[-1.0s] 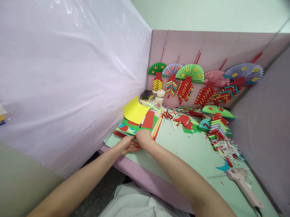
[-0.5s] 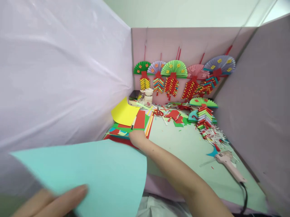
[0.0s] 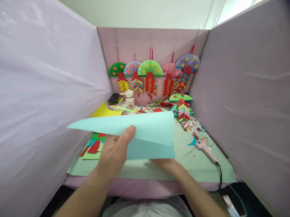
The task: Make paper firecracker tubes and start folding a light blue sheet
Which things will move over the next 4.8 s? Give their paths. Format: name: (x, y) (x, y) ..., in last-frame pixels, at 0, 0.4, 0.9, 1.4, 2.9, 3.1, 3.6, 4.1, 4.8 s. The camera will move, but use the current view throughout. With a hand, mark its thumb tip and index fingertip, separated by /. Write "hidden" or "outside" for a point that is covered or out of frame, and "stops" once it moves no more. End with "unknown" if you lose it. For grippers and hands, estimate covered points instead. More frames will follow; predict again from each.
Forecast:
light blue paper sheet: (138, 133) (153, 149) (153, 147) (152, 147) (157, 144) stops
left hand: (134, 122)/(139, 119) (161, 174)/(165, 180) (160, 168)/(168, 171) (150, 156)/(154, 157) (140, 163)/(146, 158) (142, 165)/(146, 158) stops
right hand: (148, 153)/(147, 143) (188, 158)/(185, 157) (170, 185)/(164, 169) (176, 169)/(165, 165) (177, 165)/(169, 159) (175, 167)/(168, 159) (212, 152)/(215, 150) (221, 150)/(216, 150) (176, 169)/(172, 166)

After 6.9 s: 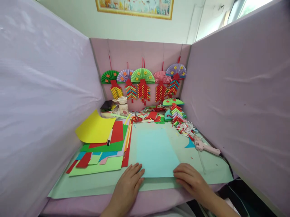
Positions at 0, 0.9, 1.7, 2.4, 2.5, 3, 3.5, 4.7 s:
left hand: (142, 179)/(146, 171) (141, 173)/(143, 171) (140, 165)/(139, 171) (154, 170)/(155, 168) (155, 169)/(155, 172) (154, 169)/(155, 173) (152, 164)/(151, 170) (149, 164)/(145, 169)
right hand: (178, 181)/(173, 177) (175, 168)/(174, 171) (174, 163)/(177, 169) (178, 162)/(181, 168) (179, 163)/(183, 169) (167, 170)/(167, 173) (169, 166)/(170, 170) (173, 164)/(177, 169)

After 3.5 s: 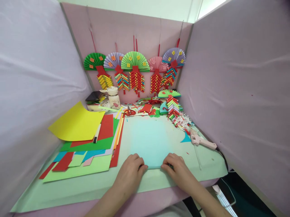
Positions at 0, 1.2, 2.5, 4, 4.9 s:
left hand: (144, 164)/(143, 170) (140, 163)/(137, 169) (140, 164)/(140, 161) unknown
right hand: (163, 164)/(164, 169) (167, 161)/(171, 166) (171, 163)/(176, 167) (171, 163)/(177, 168) (162, 192)/(157, 172)

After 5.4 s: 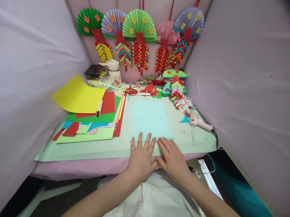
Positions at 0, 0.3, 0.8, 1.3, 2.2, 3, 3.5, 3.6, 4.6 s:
left hand: (157, 158)/(156, 138) (160, 159)/(155, 138) (148, 162)/(141, 139) (143, 162)/(135, 140) (163, 164)/(159, 139) (163, 164)/(158, 139) (162, 164)/(158, 139) (162, 164)/(158, 140) (171, 164)/(163, 139)
right hand: (158, 156)/(157, 141) (161, 155)/(160, 140) (165, 153)/(166, 140) (171, 153)/(172, 138) (173, 137)/(174, 140) (173, 138)/(175, 141) (173, 137)/(173, 139) (173, 137)/(173, 139) (169, 137)/(170, 138)

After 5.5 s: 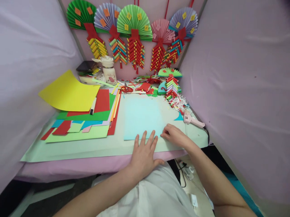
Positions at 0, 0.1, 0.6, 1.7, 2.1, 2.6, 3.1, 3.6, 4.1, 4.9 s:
left hand: (164, 159)/(158, 137) (164, 159)/(158, 137) (158, 160)/(148, 137) (146, 159)/(140, 135) (153, 162)/(147, 136) (158, 162)/(152, 136) (161, 160)/(154, 136) (161, 160)/(153, 135) (163, 158)/(158, 136) (166, 158)/(158, 137)
right hand: (162, 134)/(165, 136) (162, 134)/(165, 136) (162, 135)/(165, 136) (162, 135)/(165, 137) (162, 135)/(165, 136) (165, 134)/(166, 134) (165, 133)/(163, 133) (166, 139)/(159, 138) (166, 141)/(159, 138) (169, 142)/(161, 137)

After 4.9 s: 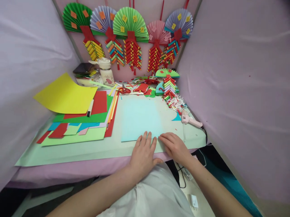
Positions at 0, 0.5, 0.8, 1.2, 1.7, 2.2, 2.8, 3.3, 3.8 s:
left hand: (163, 159)/(156, 138) (156, 158)/(149, 139) (142, 158)/(136, 141) (129, 158)/(123, 143) (139, 147)/(143, 145) (138, 144)/(140, 146) (116, 146)/(123, 145) (114, 144)/(120, 145) (133, 157)/(143, 145)
right hand: (166, 143)/(158, 138) (164, 145)/(157, 139) (163, 145)/(156, 139) (163, 145)/(157, 139) (148, 144)/(142, 142) (148, 143)/(145, 143) (169, 141)/(164, 140) (162, 145)/(156, 140) (147, 153)/(140, 145)

